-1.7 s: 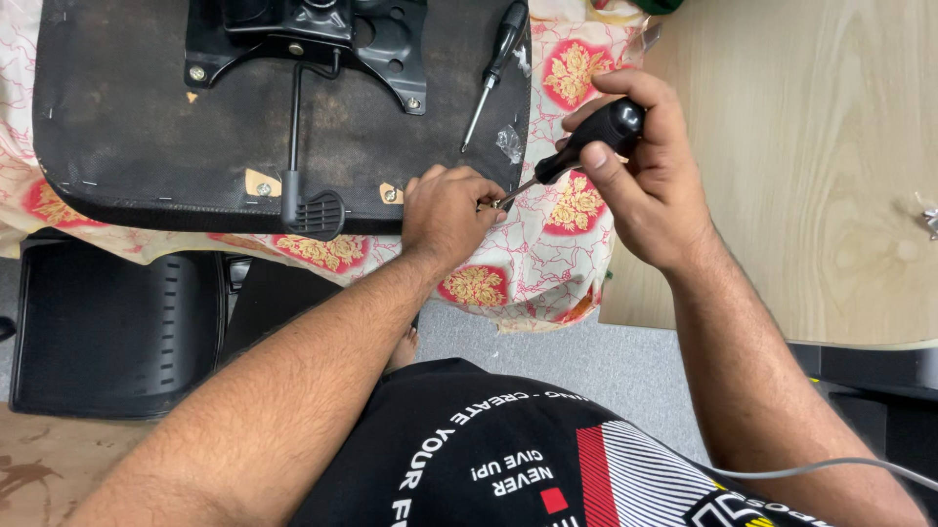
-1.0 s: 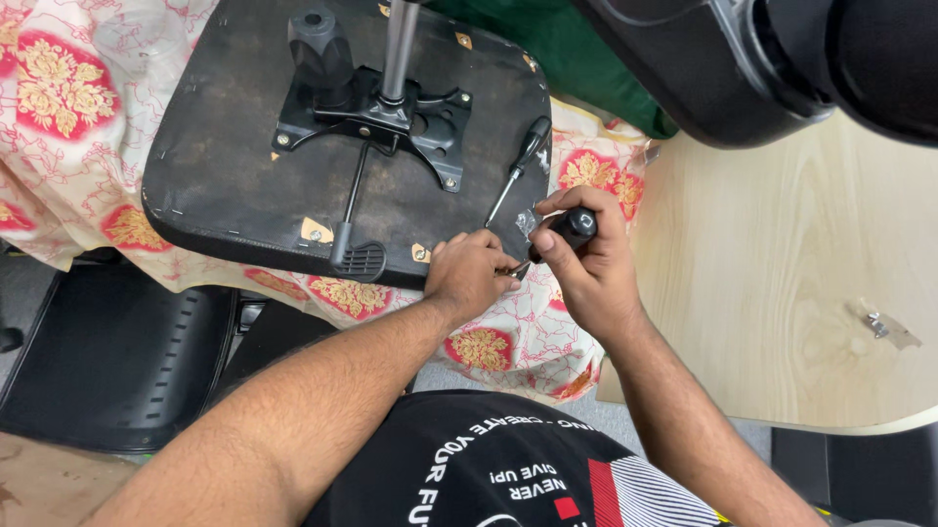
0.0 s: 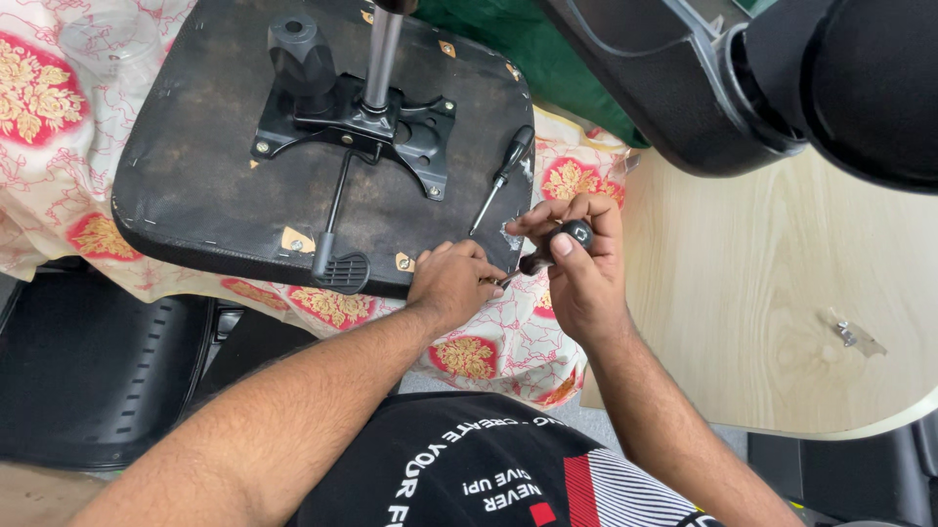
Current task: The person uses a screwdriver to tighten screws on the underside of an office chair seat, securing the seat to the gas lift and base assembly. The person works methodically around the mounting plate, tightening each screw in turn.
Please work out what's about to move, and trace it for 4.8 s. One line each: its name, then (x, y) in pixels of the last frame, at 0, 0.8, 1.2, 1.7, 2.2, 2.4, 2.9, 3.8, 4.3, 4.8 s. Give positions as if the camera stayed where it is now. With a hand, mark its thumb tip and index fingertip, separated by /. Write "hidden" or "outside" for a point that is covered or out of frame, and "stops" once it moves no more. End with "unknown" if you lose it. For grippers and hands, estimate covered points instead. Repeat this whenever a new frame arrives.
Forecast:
right hand: (562, 241)/(565, 215) (564, 242)/(550, 215) (545, 245)/(553, 216) (548, 243)/(562, 216) (552, 239)/(563, 211) (581, 240)/(555, 205) (576, 242)/(546, 208) (557, 238)/(546, 202) (561, 241)/(550, 195) (562, 236)/(552, 198)

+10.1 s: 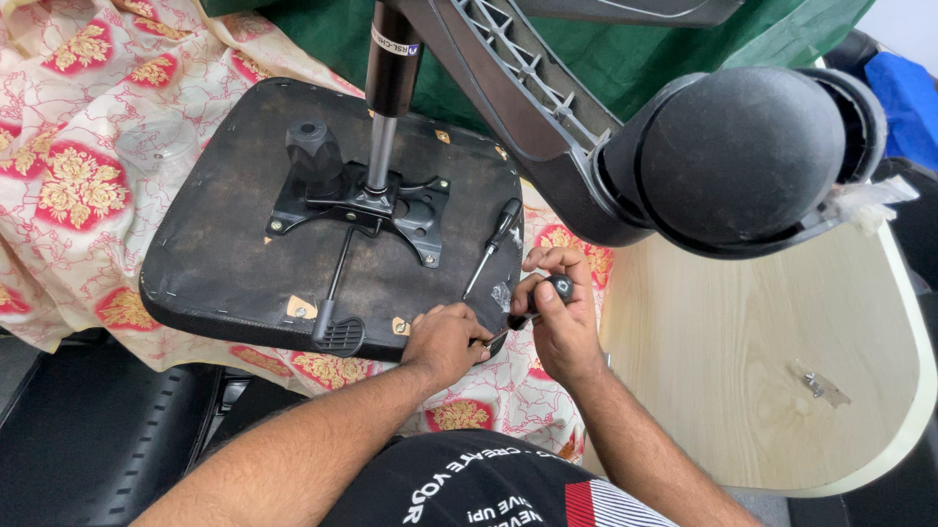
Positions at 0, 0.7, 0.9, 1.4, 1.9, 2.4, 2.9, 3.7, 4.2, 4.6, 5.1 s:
black-handled screwdriver: (528, 313) (523, 305) (527, 309) (522, 312) (523, 310) (524, 310) (517, 307) (517, 312) (519, 319) (509, 316) (517, 318)
right hand: (543, 289)/(544, 264) (543, 290)/(533, 262) (532, 287)/(548, 265) (529, 293)/(535, 270) (535, 285)/(547, 260) (542, 288)/(541, 272) (539, 290)/(531, 263) (524, 318)/(526, 281) (526, 317)/(541, 280) (516, 315)/(517, 282) (520, 316)/(534, 279)

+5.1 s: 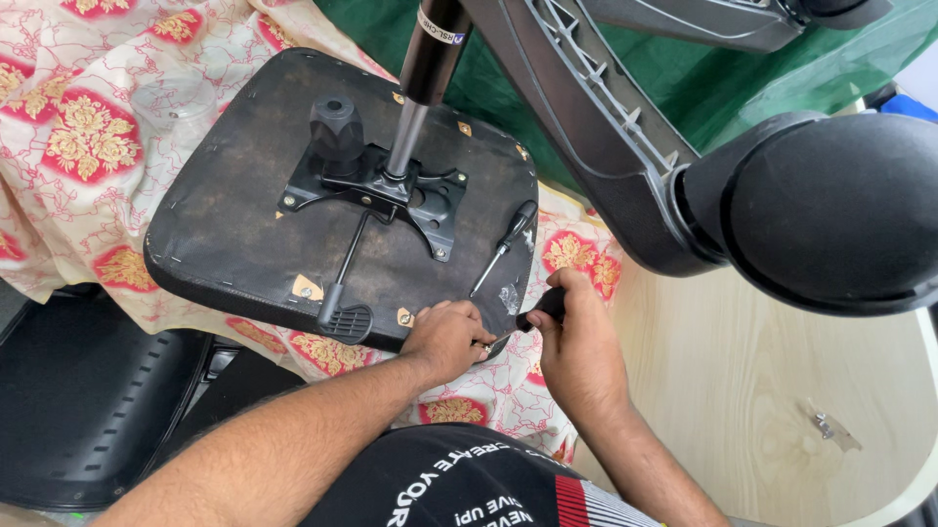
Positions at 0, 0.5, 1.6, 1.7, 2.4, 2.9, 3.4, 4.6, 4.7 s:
right hand: (533, 315)/(553, 280) (545, 307)/(559, 268) (491, 313)/(509, 300) (483, 310)/(503, 302) (498, 288)/(515, 287) (553, 274)/(538, 292) (561, 269)/(545, 287) (577, 280)/(558, 291) (579, 284)/(560, 297)

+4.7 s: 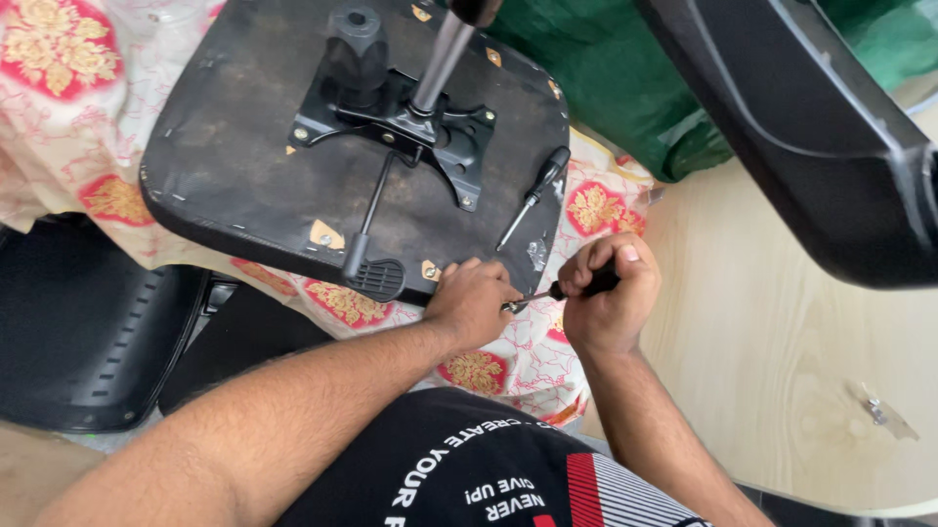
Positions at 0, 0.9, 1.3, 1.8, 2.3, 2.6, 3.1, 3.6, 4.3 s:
black-handled screwdriver: (564, 287) (430, 156) (301, 76) (292, 77) (283, 74) (285, 76) (276, 72) (276, 73) (235, 61)
small metal screw: (511, 306) (494, 293) stops
left hand: (508, 313)/(518, 299) (277, 138)/(267, 102) (294, 143)/(291, 122) (298, 146)/(294, 127) stops
right hand: (628, 250)/(604, 262) (503, 180)/(513, 135) (330, 54)/(334, 10) (323, 59)/(312, 30) (290, 18)/(298, 30) (291, 19)/(293, 27) (288, 18)/(288, 29) (288, 24)/(287, 33) (209, 37)/(217, 10)

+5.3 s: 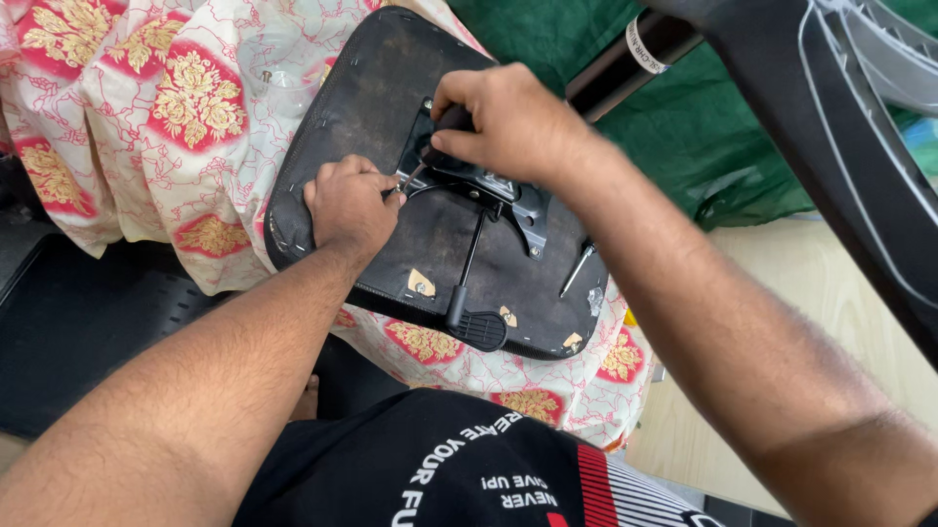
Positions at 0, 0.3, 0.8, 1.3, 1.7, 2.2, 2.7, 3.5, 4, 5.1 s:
black-handled screwdriver: (434, 149) (447, 165) (437, 162) (443, 170) (433, 174) (512, 195) (616, 254) (599, 248) (598, 245) (597, 238)
left hand: (401, 202)/(398, 187) (399, 204)/(397, 187) (399, 204)/(396, 187) (402, 206)/(401, 193) (401, 204)/(400, 190) (406, 209)/(405, 196) (515, 259)/(523, 246) (508, 291)/(528, 243) stops
right hand: (441, 145)/(445, 114) (455, 152)/(481, 132) (446, 169)/(444, 146) (447, 163)/(459, 155) (448, 151)/(455, 148) (522, 188)/(533, 181) (633, 267)/(644, 253) (617, 257)/(622, 239) (616, 259)/(614, 232) (617, 242)/(611, 225)

